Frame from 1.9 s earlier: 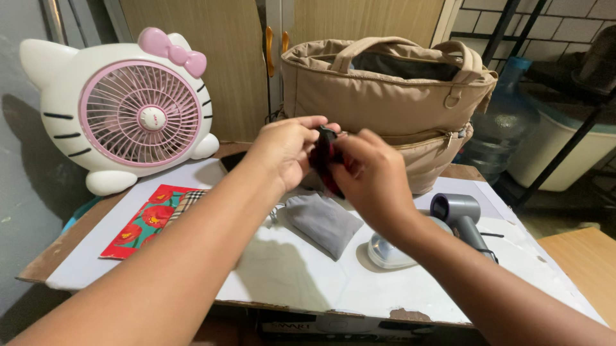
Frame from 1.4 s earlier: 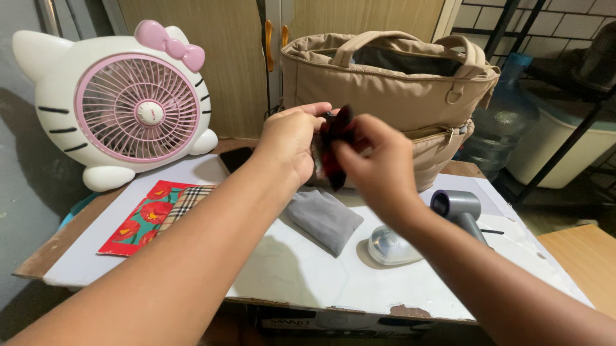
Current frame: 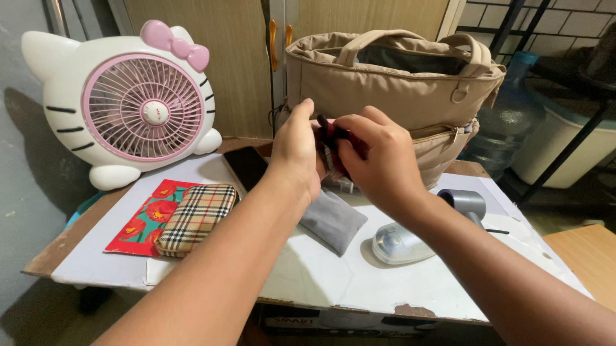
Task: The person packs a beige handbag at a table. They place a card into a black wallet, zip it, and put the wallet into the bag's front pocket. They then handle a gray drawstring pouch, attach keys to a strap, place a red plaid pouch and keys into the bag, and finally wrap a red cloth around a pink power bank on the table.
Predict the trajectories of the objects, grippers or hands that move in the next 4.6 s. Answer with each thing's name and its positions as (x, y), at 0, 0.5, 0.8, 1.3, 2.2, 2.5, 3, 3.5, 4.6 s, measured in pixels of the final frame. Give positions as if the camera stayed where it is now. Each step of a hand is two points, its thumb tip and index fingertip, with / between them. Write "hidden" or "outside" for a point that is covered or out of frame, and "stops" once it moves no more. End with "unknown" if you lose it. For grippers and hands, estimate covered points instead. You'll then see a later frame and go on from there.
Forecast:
bunch of keys with black fob and silver USB drive: (321, 139) (322, 140) (324, 141) (322, 141) (326, 146) (320, 150) (310, 165) (305, 166) (322, 161)
dark red plaid cloth: (339, 144) (341, 171) (347, 175) (350, 170) (329, 194) (364, 142) (342, 154) (331, 160) (348, 154)
left hand: (306, 94)/(332, 116) (315, 116)/(319, 111) (316, 127)/(323, 109) (319, 118)/(320, 118) (310, 126)/(317, 131) (320, 137)/(330, 141) (323, 142)/(338, 145) (321, 153)/(334, 151) (328, 156)/(338, 153)
right hand: (347, 144)/(338, 129) (351, 168)/(349, 152) (358, 155)/(341, 157) (346, 151)/(346, 169) (335, 183)/(322, 188) (367, 133)/(376, 120) (347, 148)/(345, 137) (339, 158)/(333, 148) (355, 150)/(350, 136)

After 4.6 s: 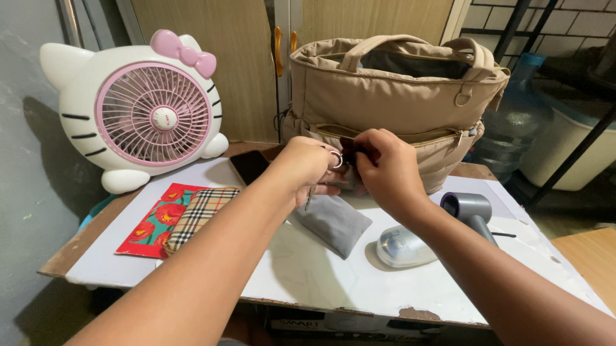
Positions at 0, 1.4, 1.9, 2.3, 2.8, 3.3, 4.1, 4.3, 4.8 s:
bunch of keys with black fob and silver USB drive: (327, 165) (322, 167) (318, 167) (315, 183) (319, 191) (313, 189) (321, 172) (307, 181) (298, 178)
dark red plaid cloth: (352, 159) (359, 170) (358, 176) (335, 162) (335, 157) (325, 170) (341, 159) (321, 160) (314, 157)
left hand: (333, 160)/(343, 158) (324, 154)/(330, 158) (320, 157)/(320, 152) (318, 162)/(329, 154) (323, 170)/(332, 166) (310, 171)/(327, 163) (316, 168)/(330, 156) (310, 164)/(327, 155) (301, 162)/(317, 154)
right hand: (360, 154)/(355, 141) (364, 156)/(364, 143) (362, 163)/(361, 151) (343, 163)/(338, 149) (342, 154)/(337, 140) (331, 167)/(327, 158) (341, 150)/(338, 137) (327, 155)/(323, 146) (320, 152)/(315, 143)

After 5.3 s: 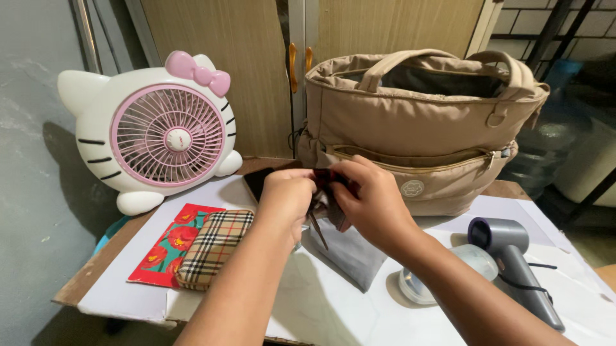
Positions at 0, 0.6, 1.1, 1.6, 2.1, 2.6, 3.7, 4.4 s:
dark red plaid cloth: (333, 193) (341, 184) (333, 184) (324, 185) (339, 179) (337, 181) (330, 186) (329, 179)
left hand: (317, 183)/(330, 175) (319, 185)/(332, 177) (312, 181)/(322, 171) (308, 173)/(319, 169) (316, 179)/(328, 169) (317, 175)/(326, 166) (310, 167)/(322, 165) (319, 184)/(325, 175)
right hand: (335, 182)/(329, 171) (339, 182)/(333, 171) (331, 181)/(326, 171) (322, 178)/(319, 166) (337, 174)/(335, 162) (336, 177)/(335, 166) (329, 181)/(328, 166) (336, 173)/(330, 157)

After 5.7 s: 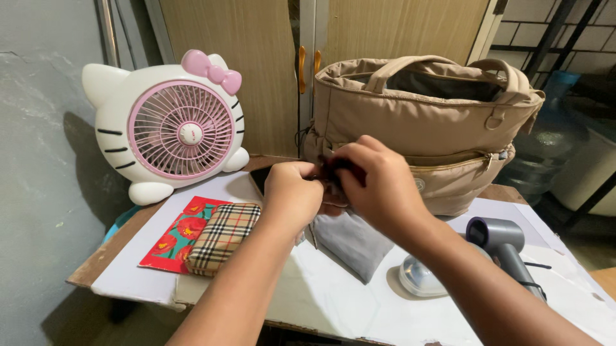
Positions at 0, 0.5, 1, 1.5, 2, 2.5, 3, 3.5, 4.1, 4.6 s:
bunch of keys with black fob and silver USB drive: (321, 187) (318, 178) (325, 180) (326, 180) (326, 179) (327, 182) (329, 181) (326, 191) (318, 211) (316, 210)
dark red plaid cloth: (339, 176) (342, 176) (346, 174) (350, 175) (352, 173) (349, 171) (351, 172) (377, 179) (352, 183) (358, 173)
left hand: (325, 181)/(337, 180) (320, 175)/(331, 172) (317, 176)/(330, 172) (319, 176)/(331, 173) (318, 177)/(330, 173) (319, 189)/(331, 172) (322, 189)/(334, 173) (319, 195)/(328, 175) (333, 184)/(337, 189) (325, 191)/(327, 191)
right hand: (346, 172)/(338, 160) (345, 169)/(340, 157) (348, 169)/(343, 156) (351, 169)/(346, 157) (351, 166)/(346, 156) (348, 163)/(345, 151) (350, 164)/(348, 153) (379, 166)/(375, 161) (349, 177)/(347, 170) (352, 165)/(350, 152)

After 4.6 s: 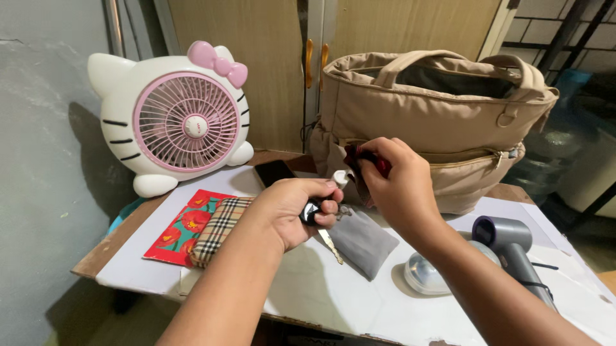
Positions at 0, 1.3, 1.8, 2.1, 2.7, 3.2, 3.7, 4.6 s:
bunch of keys with black fob and silver USB drive: (320, 205) (328, 211) (321, 209) (320, 210) (317, 187) (316, 189) (318, 189) (323, 186)
dark red plaid cloth: (364, 168) (357, 172) (355, 179) (353, 178) (394, 174) (352, 192) (383, 181) (394, 178)
left hand: (330, 186)/(331, 186) (331, 178)/(330, 191) (326, 177)/(317, 190) (328, 180)/(320, 190) (311, 152)/(328, 162) (323, 156)/(324, 165) (330, 164)/(324, 162) (326, 165)/(324, 157)
right hand: (358, 159)/(356, 147) (357, 169)/(357, 159) (362, 174)/(355, 162) (360, 175)/(351, 163) (395, 160)/(390, 157) (342, 176)/(337, 172) (385, 169)/(372, 171) (394, 158)/(386, 156)

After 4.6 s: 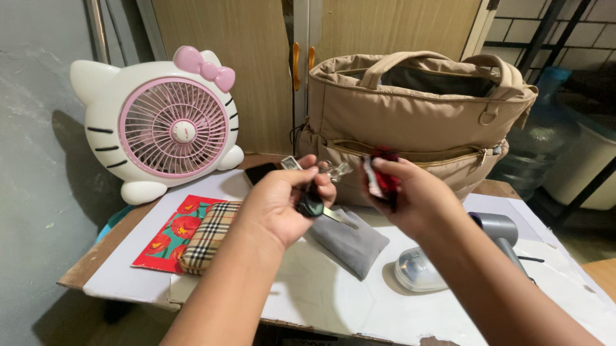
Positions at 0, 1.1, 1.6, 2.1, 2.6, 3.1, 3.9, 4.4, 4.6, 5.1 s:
bunch of keys with black fob and silver USB drive: (311, 189) (317, 180) (317, 182) (330, 159) (318, 176) (319, 179) (319, 179) (324, 183) (327, 183) (336, 154)
dark red plaid cloth: (381, 179) (377, 160) (374, 192) (380, 191) (388, 193) (387, 197) (386, 191) (389, 172) (384, 179) (376, 198)
left hand: (313, 168)/(311, 160) (316, 159)/(315, 149) (333, 164)/(325, 154) (345, 167)/(344, 163) (342, 154)/(344, 155) (345, 150)/(344, 150) (336, 143)/(340, 147) (340, 148)/(337, 153) (345, 151)/(341, 153) (351, 156)/(339, 152)
right hand: (380, 159)/(372, 157) (356, 167)/(353, 158) (359, 158)/(350, 167) (358, 158)/(348, 169) (366, 155)/(351, 165) (363, 156)/(356, 167) (361, 149)/(352, 159) (356, 158)/(360, 152) (361, 148)/(358, 153) (359, 150)/(352, 164)

